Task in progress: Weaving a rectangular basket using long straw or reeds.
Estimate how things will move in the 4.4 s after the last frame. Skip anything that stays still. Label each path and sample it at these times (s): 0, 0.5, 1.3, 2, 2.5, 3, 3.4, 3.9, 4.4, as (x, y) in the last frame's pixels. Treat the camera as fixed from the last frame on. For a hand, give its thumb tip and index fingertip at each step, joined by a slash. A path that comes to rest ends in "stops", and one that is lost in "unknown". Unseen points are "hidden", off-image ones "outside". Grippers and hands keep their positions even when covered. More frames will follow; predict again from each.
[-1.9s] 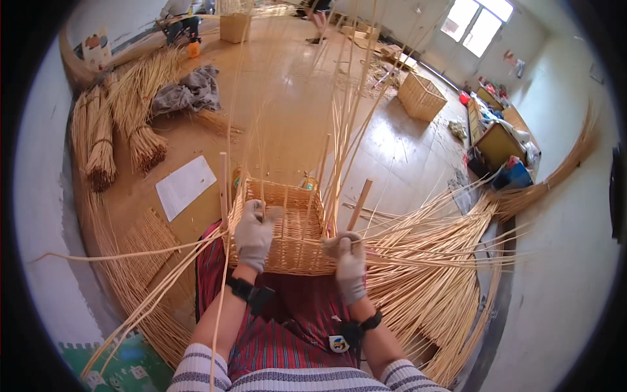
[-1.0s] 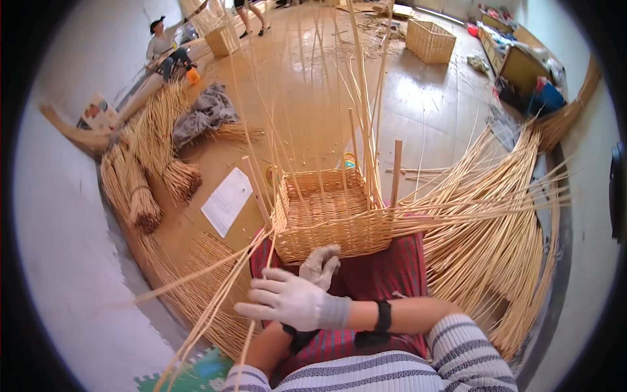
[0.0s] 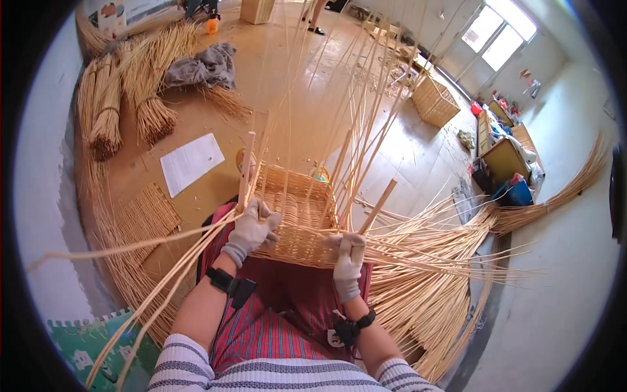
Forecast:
left hand: (277, 214)/(266, 216) (308, 222)/(303, 223) (330, 219)/(329, 208) (349, 241)/(358, 216) (333, 244)/(334, 235) (382, 195)/(383, 183) (248, 239)/(251, 239) (231, 236)/(228, 232) (247, 237)/(252, 211)
right hand: (348, 243)/(346, 239) (339, 215)/(343, 199) (387, 234)/(395, 225) (413, 221)/(413, 211) (355, 227)/(364, 210) (345, 222)/(354, 223) (347, 216)/(362, 219) (254, 291)/(244, 274) (247, 308)/(259, 300)

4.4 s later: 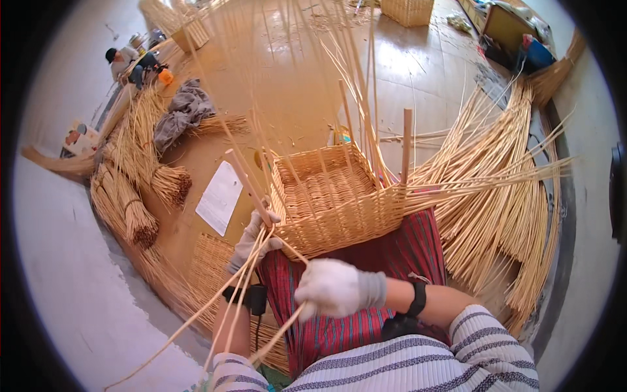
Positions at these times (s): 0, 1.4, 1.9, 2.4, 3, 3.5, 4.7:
rectangular woven reed basket: (331, 201) (318, 202) (322, 203) (322, 201) (325, 198) (336, 197) (329, 198)
left hand: (285, 246)/(279, 218) (274, 232)/(260, 223) (318, 203)/(312, 208) (358, 191)/(352, 185) (330, 240)/(329, 223) (281, 245)/(267, 222) (305, 206)/(297, 210)
right hand: (306, 318)/(318, 303) (369, 205)/(363, 199) (330, 158)/(324, 121) (385, 163)/(381, 150) (344, 215)/(332, 202) (266, 183)/(265, 167) (325, 183)/(323, 165)

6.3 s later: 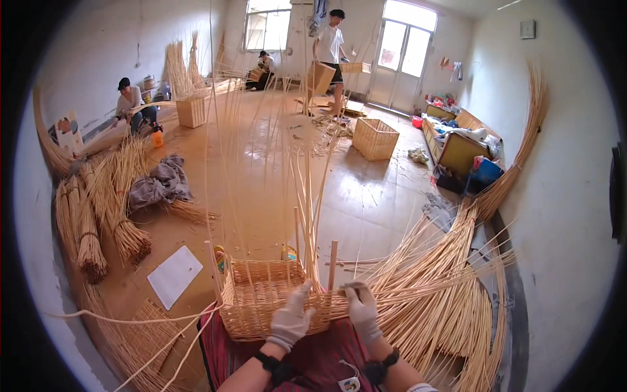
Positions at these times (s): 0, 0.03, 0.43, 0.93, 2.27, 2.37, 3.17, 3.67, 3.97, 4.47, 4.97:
left hand: (308, 308)/(300, 282) (313, 310)/(307, 283) (308, 314)/(320, 293) (217, 311)/(214, 306) (231, 318)/(235, 306) (234, 316)/(232, 307) (238, 309)/(232, 306) (225, 317)/(216, 311) (264, 308)/(258, 294) (257, 305)/(260, 301) (257, 298)/(257, 306)
right hand: (344, 291)/(343, 283) (340, 285)/(341, 274) (327, 288)/(332, 272) (250, 349)/(240, 342) (229, 349)/(228, 345) (265, 318)/(260, 318) (276, 308)/(274, 292) (240, 299)/(240, 287) (256, 280)/(249, 266) (254, 289)/(249, 280) (264, 260)/(264, 235)

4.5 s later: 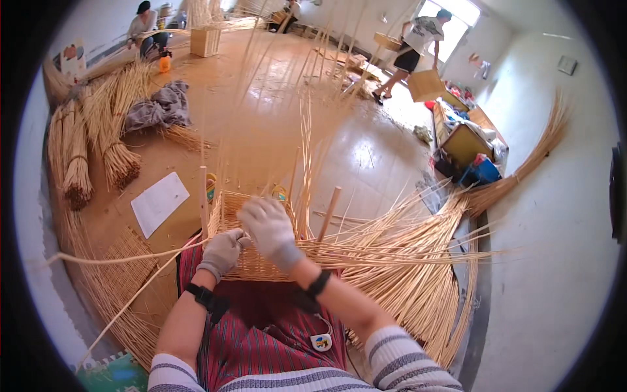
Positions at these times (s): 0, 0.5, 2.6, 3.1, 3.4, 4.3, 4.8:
left hand: (243, 242)/(246, 239) (245, 234)/(242, 243) (210, 254)/(203, 243) (209, 224)/(212, 221) (212, 228)/(209, 213) (228, 235)/(225, 228) (237, 234)/(229, 239)
right hand: (246, 224)/(243, 213) (261, 195)/(267, 169) (161, 266)/(169, 264) (179, 150)/(173, 139) (203, 152)/(199, 141) (292, 241)/(294, 234) (297, 238)/(296, 231)

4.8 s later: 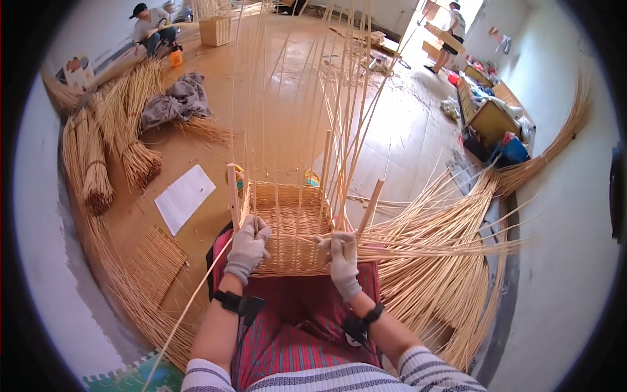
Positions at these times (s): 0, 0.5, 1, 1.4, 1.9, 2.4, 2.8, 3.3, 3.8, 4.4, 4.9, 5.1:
rectangular woven reed basket: (289, 229) (299, 231) (298, 232) (290, 230) (301, 227) (292, 227) (290, 230) (285, 230) (291, 230) (285, 229) (304, 228) (301, 234)
left hand: (269, 229)/(261, 235) (275, 222)/(268, 220) (299, 224)/(293, 219) (327, 248)/(346, 226) (214, 234)/(214, 230) (205, 202)/(234, 219) (252, 226)/(245, 222) (257, 217)/(252, 219) (279, 237)/(276, 225) (315, 251)/(329, 225) (269, 222)/(260, 208) (235, 202)/(237, 212)
right hand: (334, 231)/(333, 223) (338, 235)/(337, 231) (358, 223)/(363, 214) (367, 191)/(390, 164) (242, 269)/(232, 253) (302, 233)/(289, 236) (251, 188)/(247, 167) (324, 241)/(319, 238) (327, 235)/(328, 227) (343, 208)/(341, 194) (392, 246)/(396, 232) (372, 197)/(374, 185)

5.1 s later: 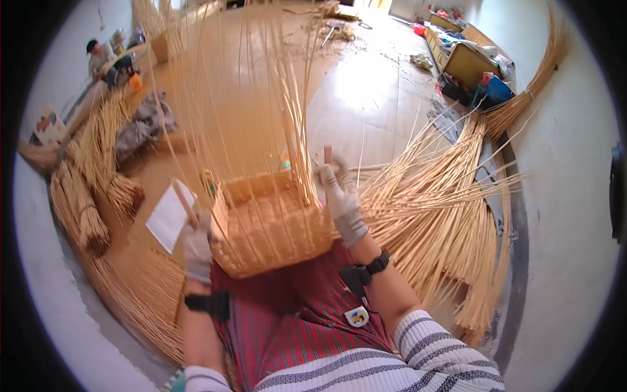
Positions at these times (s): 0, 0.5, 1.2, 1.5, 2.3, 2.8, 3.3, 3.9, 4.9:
rectangular woven reed basket: (269, 223) (260, 208) (268, 222) (272, 220) (253, 193) (244, 199) (250, 199) stops
small white tape measure: (357, 317) (357, 317) (357, 317) (357, 317) (357, 317) (357, 317) (348, 313) (291, 256) (329, 98)
left hand: (200, 208)/(206, 217) (259, 296)/(251, 277) (307, 286)/(295, 288) (267, 268)/(261, 264) (255, 188)/(242, 157) (283, 198)/(281, 165) (290, 267)/(287, 244) (288, 244)/(299, 241) (163, 141)/(170, 138)
right hand: (332, 169)/(334, 155) (379, 127)/(366, 146) (353, 119)/(354, 123) (353, 171)/(363, 170) (287, 154)/(300, 128) (292, 157)/(304, 132) (362, 333)/(336, 326) (295, 251)/(290, 220) (321, 104)/(326, 103)

